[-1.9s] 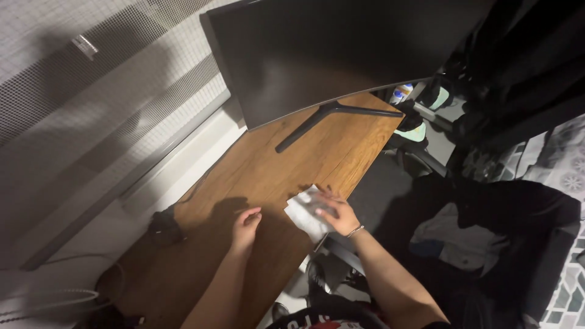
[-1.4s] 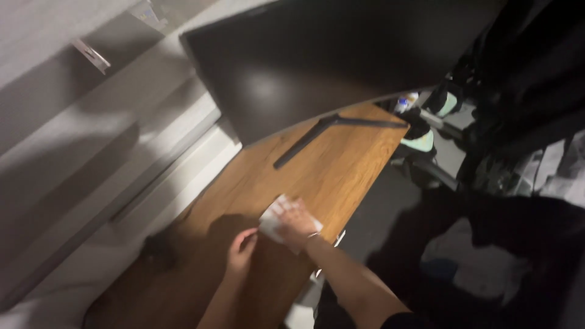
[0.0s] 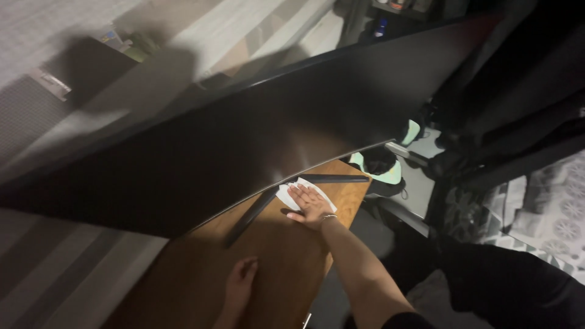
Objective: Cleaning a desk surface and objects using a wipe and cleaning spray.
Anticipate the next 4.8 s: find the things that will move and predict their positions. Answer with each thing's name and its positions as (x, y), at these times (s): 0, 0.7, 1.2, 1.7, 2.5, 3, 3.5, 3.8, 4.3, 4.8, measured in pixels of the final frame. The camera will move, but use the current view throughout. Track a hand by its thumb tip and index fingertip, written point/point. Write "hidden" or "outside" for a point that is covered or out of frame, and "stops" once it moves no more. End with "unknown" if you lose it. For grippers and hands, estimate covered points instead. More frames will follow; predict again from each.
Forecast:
white cleaning wipe: (303, 195) (365, 188) (310, 185) (333, 168) (326, 174) (333, 173) (345, 169) (273, 196) (258, 207) (292, 183)
left hand: (255, 264)/(256, 260) (296, 255)/(292, 253) (296, 258)/(292, 253) (292, 250)/(288, 247) (291, 247)/(288, 246) (288, 246)/(284, 244) (292, 244)/(288, 241) (291, 245)/(287, 243) (247, 248)/(249, 251) (226, 255)/(232, 263)
right hand: (287, 215)/(289, 188) (356, 196)/(365, 186) (291, 188)/(298, 174) (331, 179)/(326, 167) (326, 179)/(323, 168) (332, 177)/(330, 166) (346, 171)/(346, 170) (270, 195)/(267, 190) (260, 208)/(251, 202) (295, 181)/(285, 174)

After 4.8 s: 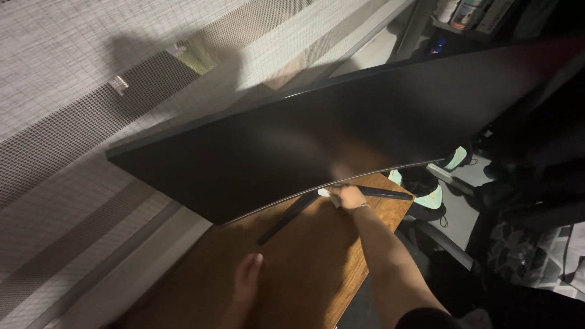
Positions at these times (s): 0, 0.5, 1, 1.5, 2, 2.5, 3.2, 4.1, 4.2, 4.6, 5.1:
white cleaning wipe: (329, 195) (289, 212) (230, 274) (192, 298) (238, 243) (247, 227) (264, 215) (286, 242) (308, 225) (371, 212) (336, 279)
left hand: (259, 255)/(264, 264) (247, 258)/(252, 266) (215, 265)/(227, 271) (172, 312)/(188, 307) (155, 325)/(179, 322) (185, 305)/(201, 310) (218, 270)/(236, 278) (207, 268)/(229, 270) (217, 268)/(236, 270) (254, 261)/(272, 267) (221, 295)/(243, 304)
right hand: (332, 193)/(323, 185) (282, 221)/(278, 220) (221, 308)/(211, 291) outside/(177, 307) (200, 263)/(217, 230) (213, 247)/(230, 219) (228, 235)/(236, 211) (265, 273)/(266, 241) (284, 253)/(286, 224) (343, 225)/(355, 199) (296, 298)/(325, 261)

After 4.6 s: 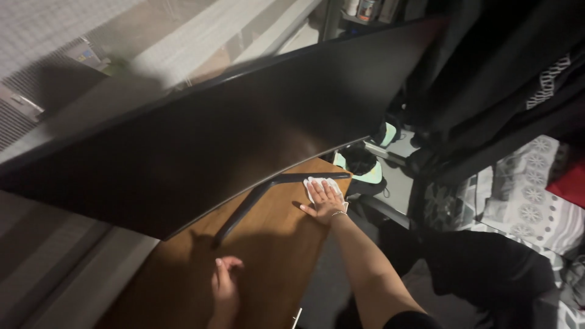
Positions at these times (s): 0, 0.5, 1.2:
white cleaning wipe: (324, 192) (301, 259) (277, 272)
left hand: (217, 261)/(237, 263) (187, 302)/(212, 306) outside
right hand: (300, 209)/(308, 183) (266, 287)/(288, 246) (244, 300)/(257, 262)

